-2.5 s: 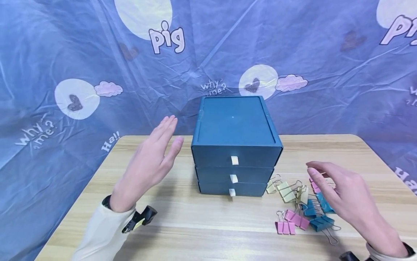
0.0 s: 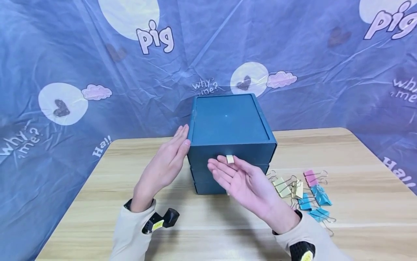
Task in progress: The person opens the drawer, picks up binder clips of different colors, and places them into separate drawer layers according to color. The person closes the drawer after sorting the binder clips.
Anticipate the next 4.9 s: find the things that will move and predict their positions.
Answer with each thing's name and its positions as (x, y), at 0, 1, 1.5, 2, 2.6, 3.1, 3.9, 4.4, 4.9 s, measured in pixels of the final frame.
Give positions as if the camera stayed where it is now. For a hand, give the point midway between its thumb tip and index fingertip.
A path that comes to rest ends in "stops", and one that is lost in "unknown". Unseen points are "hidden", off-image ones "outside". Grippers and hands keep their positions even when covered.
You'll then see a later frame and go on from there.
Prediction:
teal top drawer with cream pull tab: (233, 154) (232, 160) (233, 165) (234, 169) (234, 174) (233, 179) (234, 182) stops
right hand: (231, 157) (233, 167) (231, 175) unknown

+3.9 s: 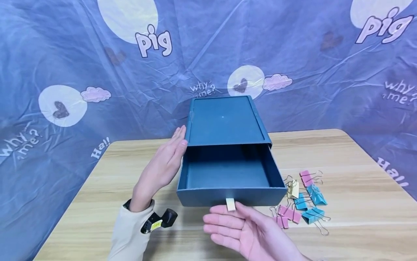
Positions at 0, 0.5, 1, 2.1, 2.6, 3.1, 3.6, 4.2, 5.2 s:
pale yellow binder clip: hidden hidden hidden (275, 179) hidden hidden hidden (280, 163) (287, 144)
right hand: (227, 210) (263, 212) (292, 207) (275, 169) (273, 176) unknown

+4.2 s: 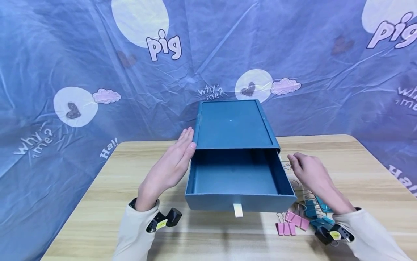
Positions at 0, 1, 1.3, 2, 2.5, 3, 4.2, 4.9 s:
pale yellow binder clip: (287, 168) (295, 149) (294, 151) (282, 160) (270, 171) (268, 187) stops
right hand: (299, 162) (322, 144) (321, 144) (305, 149) (287, 159) (273, 176) (267, 184) (303, 153)

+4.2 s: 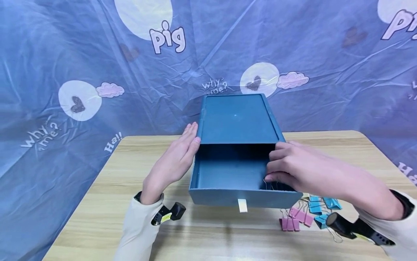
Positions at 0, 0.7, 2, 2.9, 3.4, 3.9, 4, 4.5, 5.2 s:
right hand: (271, 182) (310, 151) (309, 180) (309, 185) (302, 182) (303, 182) (302, 182) (300, 181) (290, 178)

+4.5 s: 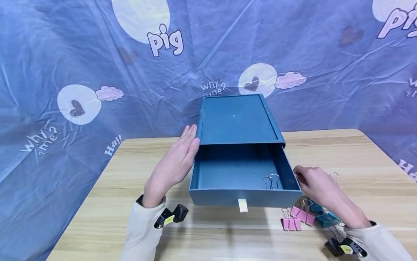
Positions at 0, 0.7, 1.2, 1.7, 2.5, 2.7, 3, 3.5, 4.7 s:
pale yellow binder clip: hidden hidden (297, 180) (294, 171) (304, 151) (303, 148) (302, 143) (297, 140) (264, 154)
right hand: (301, 180) (290, 178) (305, 171) (316, 164) (330, 138) (329, 134) (329, 125) (323, 119) (274, 133)

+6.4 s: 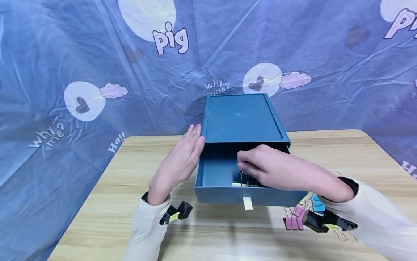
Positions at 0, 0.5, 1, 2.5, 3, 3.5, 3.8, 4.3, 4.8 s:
pale yellow binder clip: (302, 203) (302, 203) (302, 203) (302, 203) hidden hidden hidden (300, 178) (300, 167)
right hand: (248, 171) (284, 150) (308, 169) unknown

